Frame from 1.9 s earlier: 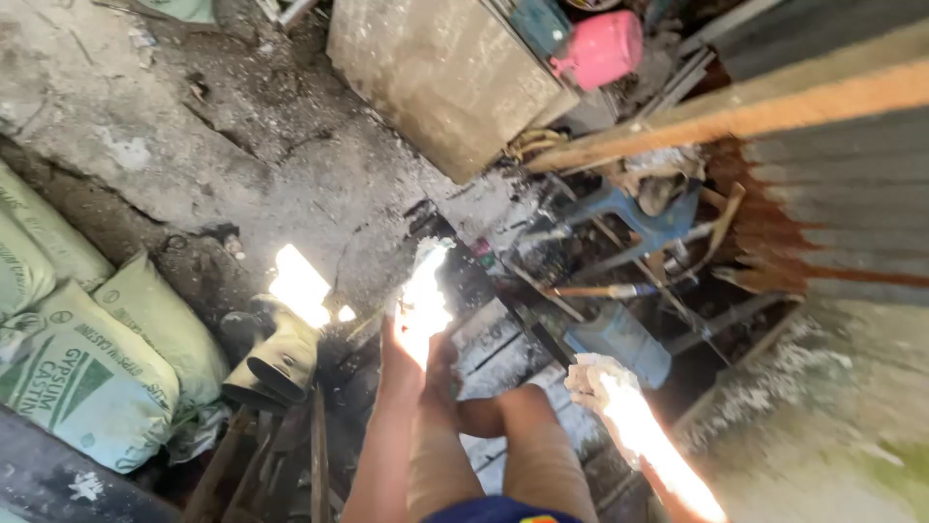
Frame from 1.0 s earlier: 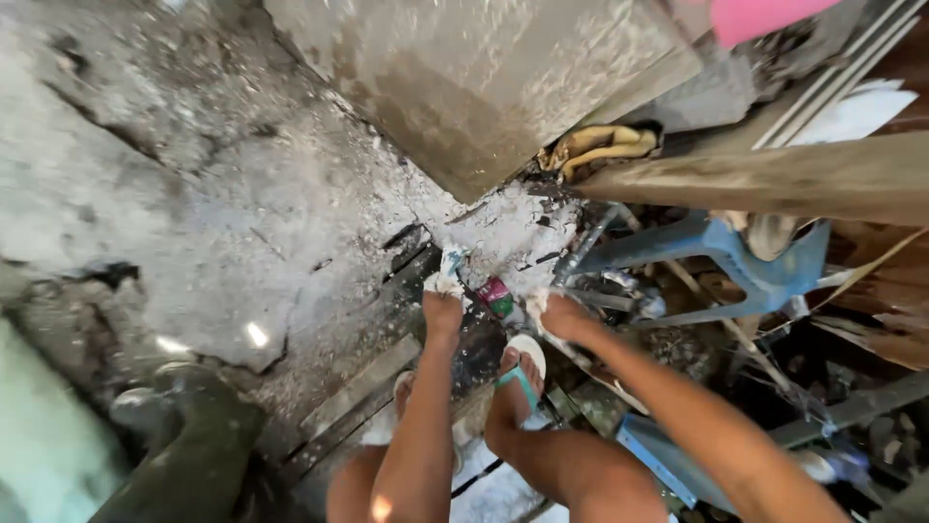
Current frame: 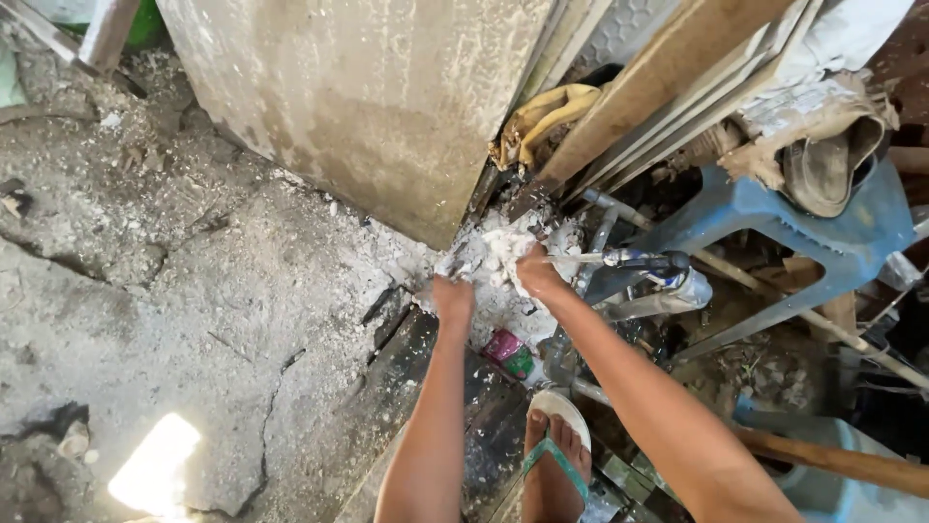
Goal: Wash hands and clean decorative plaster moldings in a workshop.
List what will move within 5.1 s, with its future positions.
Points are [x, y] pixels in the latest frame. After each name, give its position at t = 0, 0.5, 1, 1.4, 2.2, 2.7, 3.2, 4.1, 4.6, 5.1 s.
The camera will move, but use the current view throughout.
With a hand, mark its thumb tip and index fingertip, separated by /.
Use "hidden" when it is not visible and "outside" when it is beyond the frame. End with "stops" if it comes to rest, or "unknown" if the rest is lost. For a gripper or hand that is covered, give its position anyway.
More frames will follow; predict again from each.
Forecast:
left hand: [462, 278]/[456, 264] [483, 247]/[502, 240] [534, 246]/[535, 240] [533, 265]/[540, 254] [499, 237]/[521, 241] [494, 226]/[506, 227] [466, 258]/[517, 243] [537, 263]/[556, 256] [519, 238]/[532, 241] [535, 252]/[543, 240]
right hand: [512, 265]/[515, 244] [514, 243]/[516, 236] [539, 225]/[513, 238] [521, 250]/[524, 236] [505, 244]/[511, 249] [500, 265]/[509, 237] [511, 196]/[483, 198] [532, 196]/[495, 181] [527, 232]/[511, 216] [552, 232]/[541, 217]

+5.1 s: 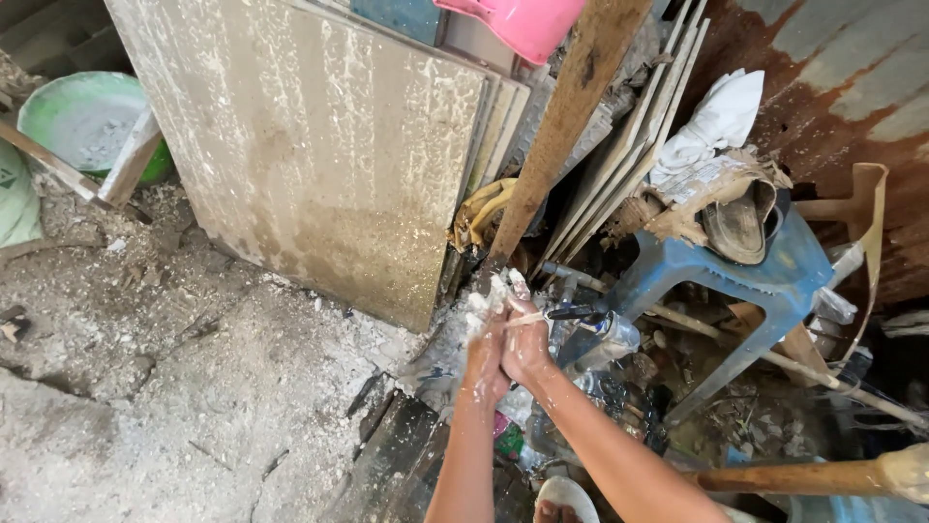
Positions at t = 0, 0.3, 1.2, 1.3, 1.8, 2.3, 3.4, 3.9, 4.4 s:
left hand: [504, 315]/[511, 306] [498, 322]/[512, 310] [482, 321]/[503, 311] [492, 321]/[508, 319] [452, 315]/[475, 312] [500, 323]/[506, 316] [502, 307]/[501, 297] [481, 307]/[488, 315] [504, 320]/[511, 316]
right hand: [514, 296]/[504, 285] [519, 296]/[512, 299] [513, 301]/[501, 299] [516, 293]/[503, 272] [481, 340]/[488, 308] [524, 303]/[501, 295] [528, 292]/[493, 298] [488, 322]/[481, 322] [498, 353]/[494, 300]

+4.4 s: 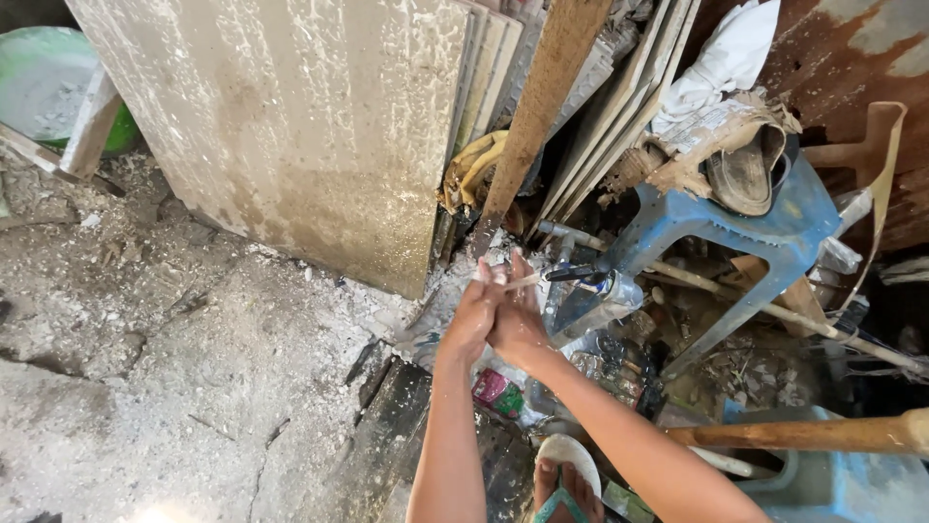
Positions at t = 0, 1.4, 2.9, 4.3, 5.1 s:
left hand: [499, 286]/[506, 281] [491, 279]/[490, 271] [483, 269]/[491, 259] [511, 287]/[492, 258] [531, 308]/[502, 269]
right hand: [493, 320]/[487, 266] [476, 292]/[476, 280] [486, 263]/[481, 261] [489, 251]/[491, 288] [467, 296]/[474, 256]

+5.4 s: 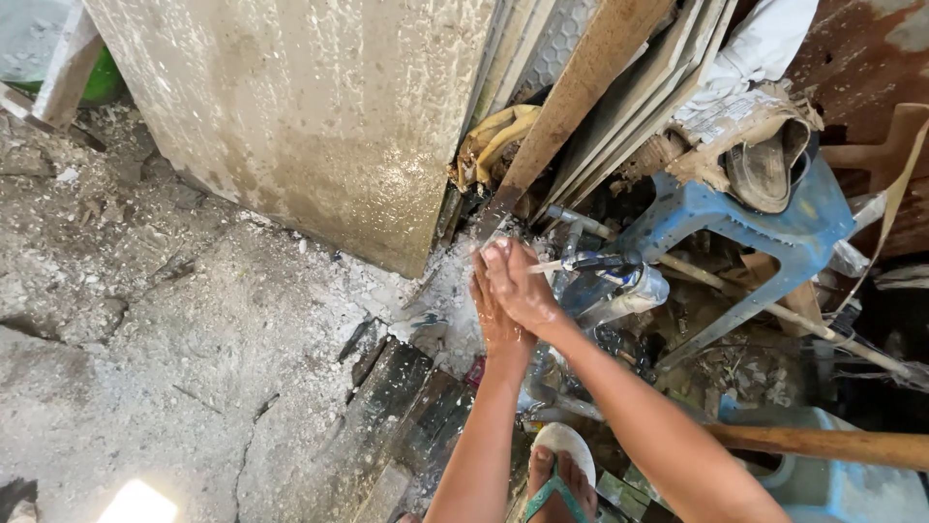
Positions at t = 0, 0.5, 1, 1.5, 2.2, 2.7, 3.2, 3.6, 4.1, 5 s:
left hand: [534, 291]/[511, 241] [532, 297]/[514, 253] [545, 303]/[520, 258] [543, 299]/[524, 259] [535, 306]/[521, 264] [537, 302]/[523, 266] [546, 313]/[537, 292] [551, 308]/[539, 267] [563, 309]/[551, 260] [541, 317]/[540, 294]
right hand: [493, 249]/[493, 255] [500, 241]/[501, 272] [475, 283]/[491, 256] [508, 239]/[496, 286] [497, 256]/[482, 265] [500, 255]/[490, 256] [482, 296]/[487, 269] [508, 229]/[507, 270] [513, 221]/[493, 223] [492, 248]/[474, 255]

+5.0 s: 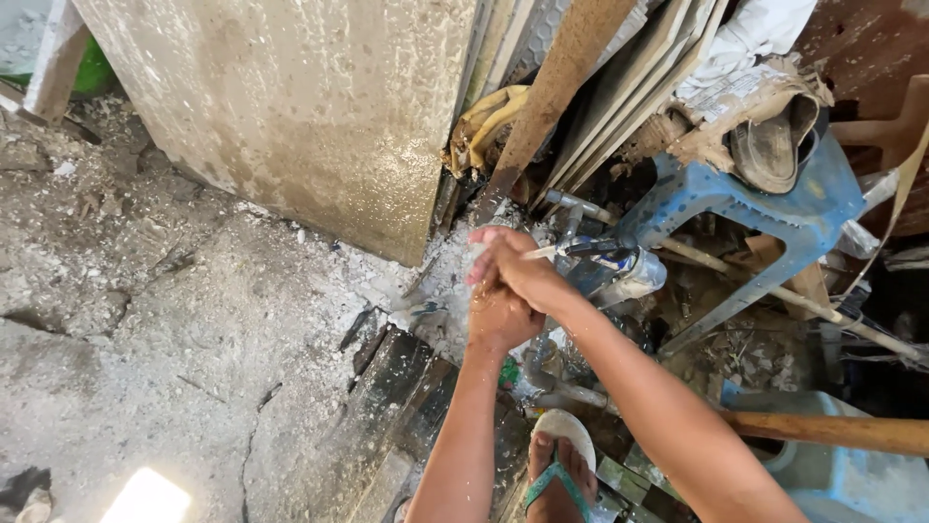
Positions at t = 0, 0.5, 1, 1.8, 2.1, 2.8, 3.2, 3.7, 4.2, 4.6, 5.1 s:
left hand: [539, 304]/[539, 280] [538, 303]/[533, 273] [523, 312]/[530, 271] [468, 242]/[477, 235] [465, 263]/[501, 254] [578, 308]/[522, 299] [500, 298]/[471, 276] [591, 332]/[511, 308] [545, 267]/[495, 268] [491, 242]/[507, 246] [479, 238]/[491, 245]
right hand: [487, 234]/[470, 242] [482, 255]/[471, 257] [474, 266]/[463, 258] [432, 417]/[415, 401] [473, 324]/[455, 325] [436, 251]/[451, 250] [409, 228]/[411, 239] [411, 230]/[409, 240] [437, 211]/[431, 230] [480, 245]/[466, 257] [481, 255]/[473, 247]

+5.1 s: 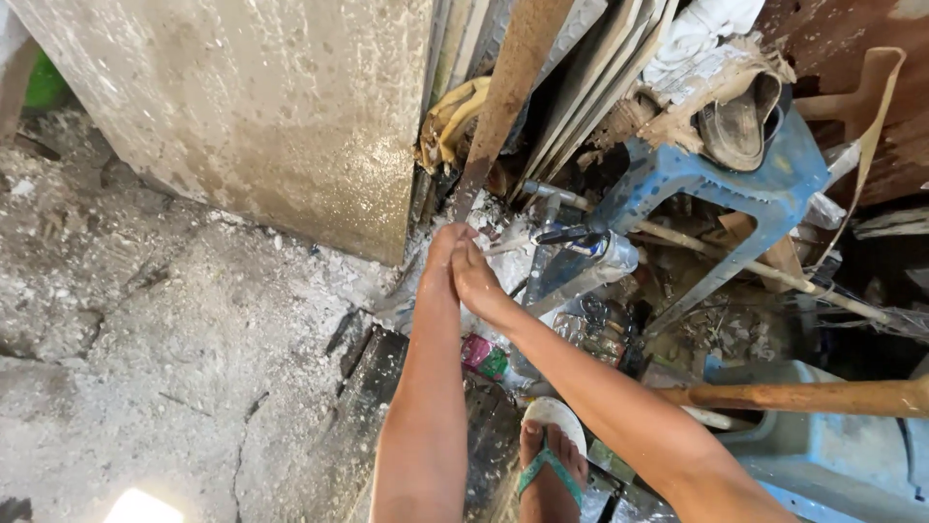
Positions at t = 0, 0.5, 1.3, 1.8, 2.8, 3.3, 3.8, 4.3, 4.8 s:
left hand: [456, 228]/[469, 235] [445, 212]/[479, 230] [459, 240]/[473, 248] [494, 262]/[460, 228] [473, 242]/[458, 218] [471, 246]/[450, 213] [466, 252]/[501, 238] [457, 235]/[531, 218] [454, 247]/[484, 245]
right hand: [459, 244]/[451, 238] [468, 301]/[467, 249] [453, 318]/[453, 270] [455, 256]/[461, 220] [472, 249]/[483, 240] [464, 261]/[468, 247] [481, 255]/[460, 261] [488, 246]/[466, 246] [483, 241]/[466, 256]

